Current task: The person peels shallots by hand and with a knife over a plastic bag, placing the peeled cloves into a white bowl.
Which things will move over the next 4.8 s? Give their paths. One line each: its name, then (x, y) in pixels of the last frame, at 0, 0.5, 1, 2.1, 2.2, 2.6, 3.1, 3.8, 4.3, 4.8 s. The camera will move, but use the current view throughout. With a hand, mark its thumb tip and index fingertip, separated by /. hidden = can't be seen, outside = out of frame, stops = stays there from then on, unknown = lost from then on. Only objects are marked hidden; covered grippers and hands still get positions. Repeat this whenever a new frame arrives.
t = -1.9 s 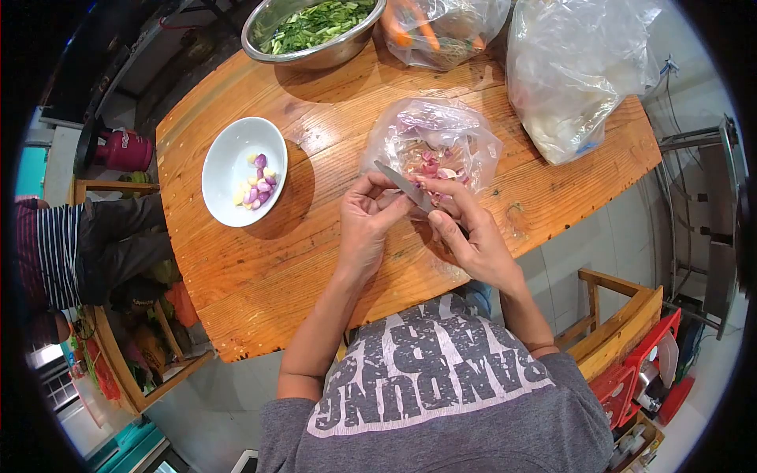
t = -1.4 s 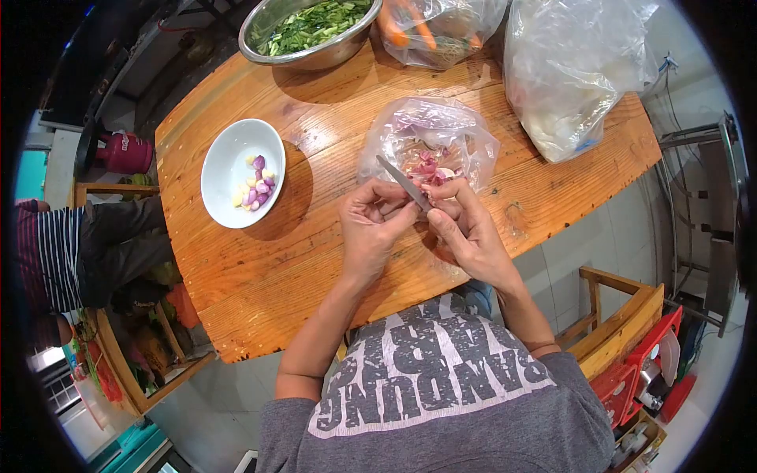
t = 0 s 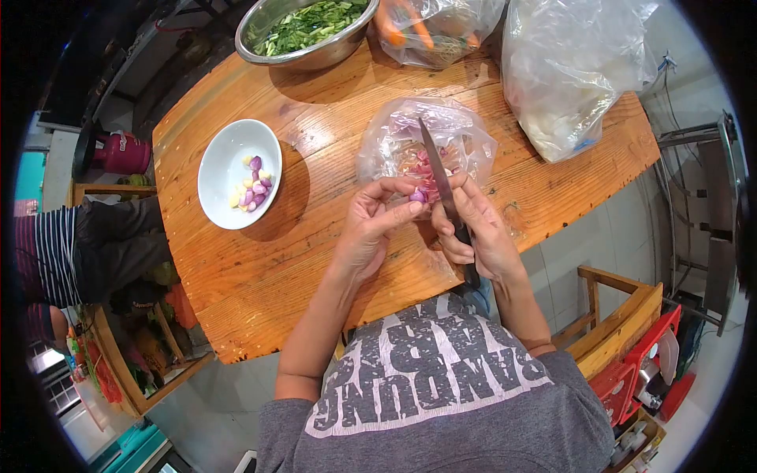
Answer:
black-handled kitchen knife: (450, 206) (435, 210) (435, 217) (446, 209) (444, 209) (445, 210) (449, 210) (453, 215) (451, 215) (468, 204)
small purple shallot: (419, 196) (412, 194) (410, 195) (415, 190) (414, 189) (412, 187) (403, 185) (412, 191) stops
left hand: (413, 207)/(411, 188) (418, 207)/(403, 182) (412, 208)/(398, 178) (406, 197)/(409, 180) (403, 192)/(410, 177) (407, 193)/(416, 175) (390, 184)/(402, 174) (403, 194)/(406, 182) (404, 202)/(406, 179) (414, 196)/(410, 180)
right hand: (462, 190)/(445, 190) (445, 204)/(422, 181) (442, 212)/(419, 182) (460, 198)/(431, 182) (460, 198)/(431, 184) (457, 198)/(430, 185) (458, 205)/(435, 185) (456, 202)/(434, 172) (457, 208)/(441, 183) (434, 225)/(455, 166)

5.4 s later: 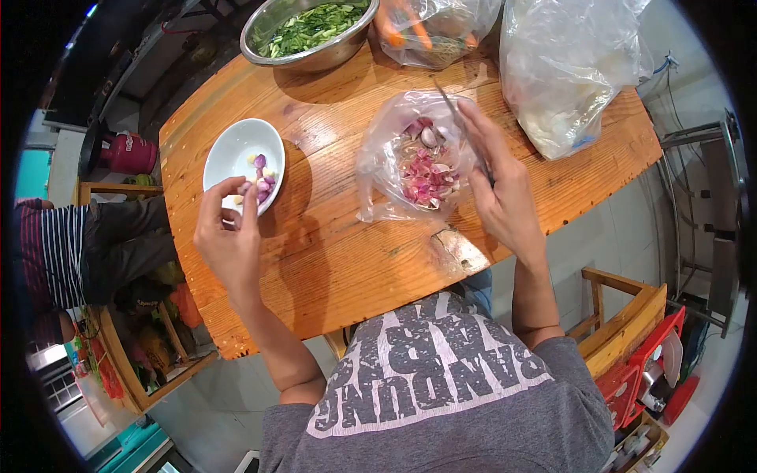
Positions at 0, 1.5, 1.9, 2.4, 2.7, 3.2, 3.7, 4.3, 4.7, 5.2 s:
black-handled kitchen knife: (472, 142) (475, 116) (477, 116) (540, 169) (499, 202) (429, 229) (432, 233) (430, 224) (449, 218) (445, 217)
small purple shallot: hidden hidden hidden hidden (442, 223) (409, 225) (408, 221) (420, 220) (426, 216) (421, 223)
left hand: (251, 189)/(242, 183) (429, 144)/(429, 114) (441, 144)/(439, 127) (437, 181)/(435, 146) (450, 240)/(444, 227) (414, 228)/(404, 216) (410, 223)/(404, 213) (421, 226)/(418, 219) (421, 222)/(425, 200) (421, 232)/(422, 208)
right hand: (474, 164)/(471, 104) (474, 146)/(488, 81) (476, 144)/(485, 82) (519, 171)/(520, 121) (502, 204)/(495, 170) (442, 244)/(438, 208) (433, 243)/(425, 208) (435, 231)/(430, 216) (463, 209)/(451, 219) (455, 214)/(439, 212)

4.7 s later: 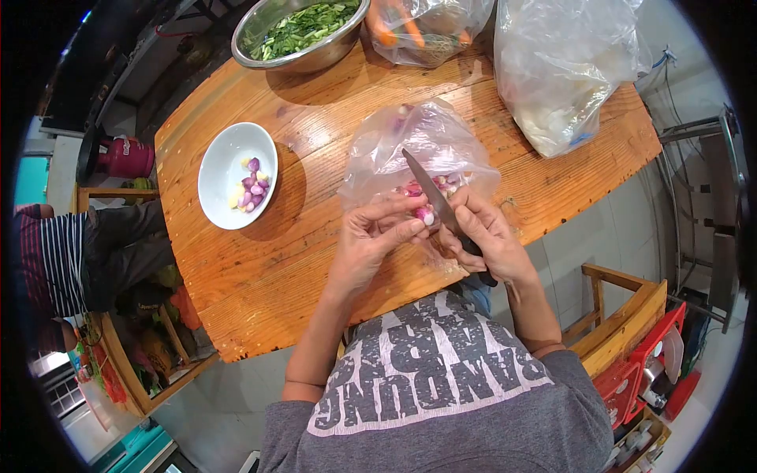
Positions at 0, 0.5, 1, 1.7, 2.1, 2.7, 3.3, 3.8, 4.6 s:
black-handled kitchen knife: (448, 219) (444, 217) (447, 209) (427, 221) (428, 220) (430, 219) (440, 220) stops
small purple shallot: (425, 216) (421, 224) (420, 227) (406, 206) (405, 206) (407, 203) (409, 204) (409, 202) (412, 207)
left hand: (420, 223)/(424, 201) (420, 233)/(420, 209) (417, 240)/(418, 211) (407, 215)/(396, 194) (409, 217)/(398, 198) (410, 215)/(397, 197) (411, 214)/(398, 194) (408, 216)/(398, 191) (410, 216)/(404, 187)
right hand: (462, 209)/(450, 219) (454, 214)/(438, 212) (453, 202)/(436, 195) (436, 232)/(422, 197) (435, 229)/(421, 199) (438, 227)/(421, 198) (449, 219)/(423, 202) (452, 220)/(425, 198) (455, 219)/(430, 195)

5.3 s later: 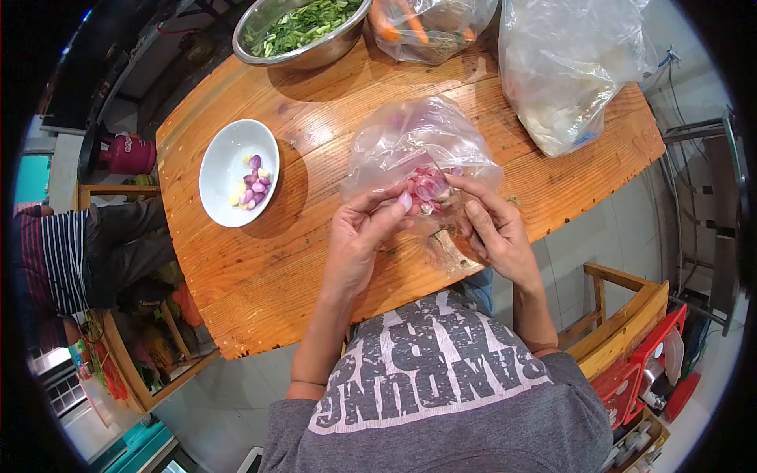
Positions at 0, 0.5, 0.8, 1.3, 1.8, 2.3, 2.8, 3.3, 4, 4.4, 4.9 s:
black-handled kitchen knife: (462, 213) (440, 225) (436, 224) (445, 206) (451, 163) (454, 129) (454, 140) (461, 182) (452, 188) (473, 176) (426, 197)
small purple shallot: (405, 201) (412, 218) (417, 220) (270, 208) hidden hidden hidden hidden hidden hidden hidden
small purple shallot: hidden hidden hidden hidden hidden hidden hidden (409, 183) (419, 183) (423, 189) (412, 187)
clear plastic bag of shallots and peels: (421, 160) (421, 160) (421, 160) (421, 160) (413, 167) (421, 142) stops
left hand: (403, 207)/(404, 186) (416, 221)/(409, 201) (416, 224)/(409, 208) (273, 210)/(265, 197) (321, 205)/(338, 184) (399, 141)/(398, 135) (398, 126)/(396, 119) (411, 199)/(408, 173) (414, 194)/(412, 179) (418, 201)/(418, 180) (409, 191)/(398, 180)
right hand: (467, 205)/(448, 181) (446, 233)/(431, 203) (446, 231)/(433, 204) (457, 213)/(443, 185) (453, 158)/(463, 154) (463, 129)/(468, 108) (455, 130)/(457, 106) (474, 180)/(450, 156) (440, 198)/(432, 176) (445, 178)/(442, 170) (436, 204)/(425, 172)

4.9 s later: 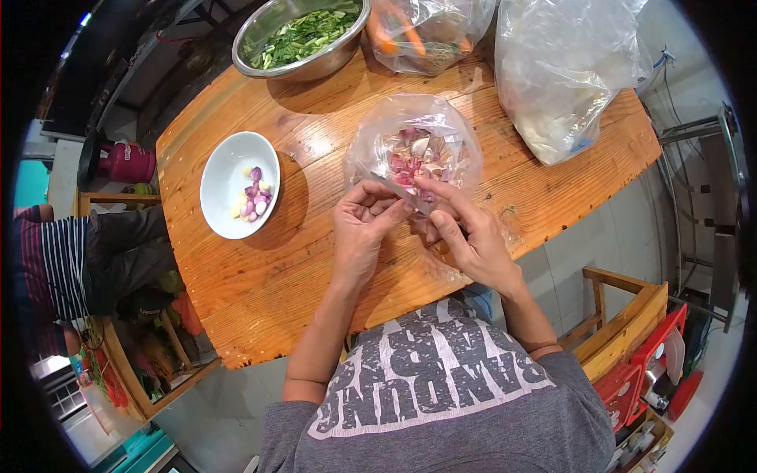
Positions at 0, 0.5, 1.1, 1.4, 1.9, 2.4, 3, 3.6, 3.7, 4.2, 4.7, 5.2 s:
black-handled kitchen knife: (423, 208) (422, 209) (421, 205) (423, 202) (449, 205) (446, 199) (418, 207) (429, 208) (427, 210) (431, 208) (426, 209) (421, 204)
small purple shallot: (409, 199) (410, 195) (418, 201) (421, 204) (420, 203) (406, 198) (399, 194) (399, 191) stops
left hand: (407, 203)/(396, 192) (406, 203)/(398, 198) (416, 209)/(410, 201) (419, 210)/(413, 199) (413, 209)/(419, 191) (396, 202)/(401, 183) (399, 201)/(398, 179) (397, 202)/(391, 181) stops
right hand: (433, 215)/(422, 184) (430, 217)/(421, 193) (429, 211)/(429, 203) (430, 204)/(431, 200) (459, 182)/(442, 191) (454, 182)/(442, 181) (426, 216)/(413, 184) (432, 207)/(412, 182) (430, 212)/(411, 186) (435, 205)/(413, 185) stops

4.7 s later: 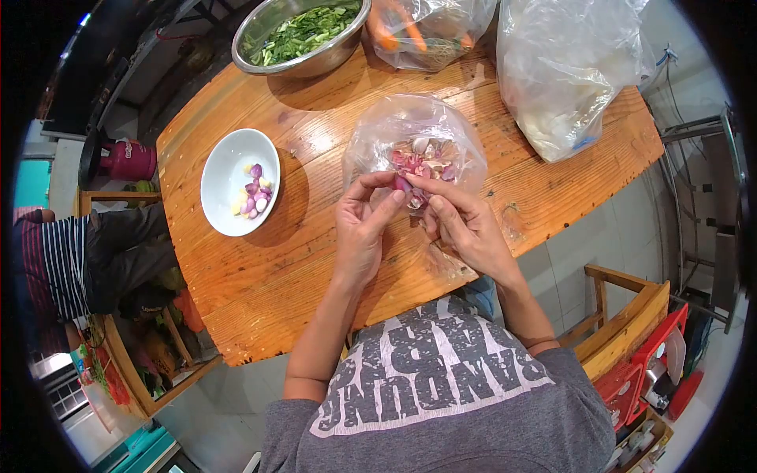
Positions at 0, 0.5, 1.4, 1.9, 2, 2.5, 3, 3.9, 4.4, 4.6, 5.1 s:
black-handled kitchen knife: (428, 206) (423, 201) (436, 212) (431, 210) (428, 215) (440, 210) (436, 212) (440, 215) (444, 215) (434, 222) (433, 210)
left hand: (398, 194)/(393, 174) (399, 192)/(392, 175) (405, 202)/(396, 184) (403, 205)/(394, 188) (403, 205)/(392, 187) (397, 204)/(392, 183) (404, 208)/(395, 180) (392, 194)/(388, 174) (386, 187)/(384, 179) (390, 192)/(385, 187) (392, 195)/(383, 190)
right hand: (434, 201)/(413, 178) (432, 200)/(413, 178) (439, 204)/(415, 186) (443, 207)/(415, 182) (437, 211)/(411, 184) (449, 199)/(418, 184) (438, 205)/(413, 183) (445, 199)/(419, 178) (448, 196)/(435, 183) (434, 207)/(421, 180) (436, 207)/(415, 177)

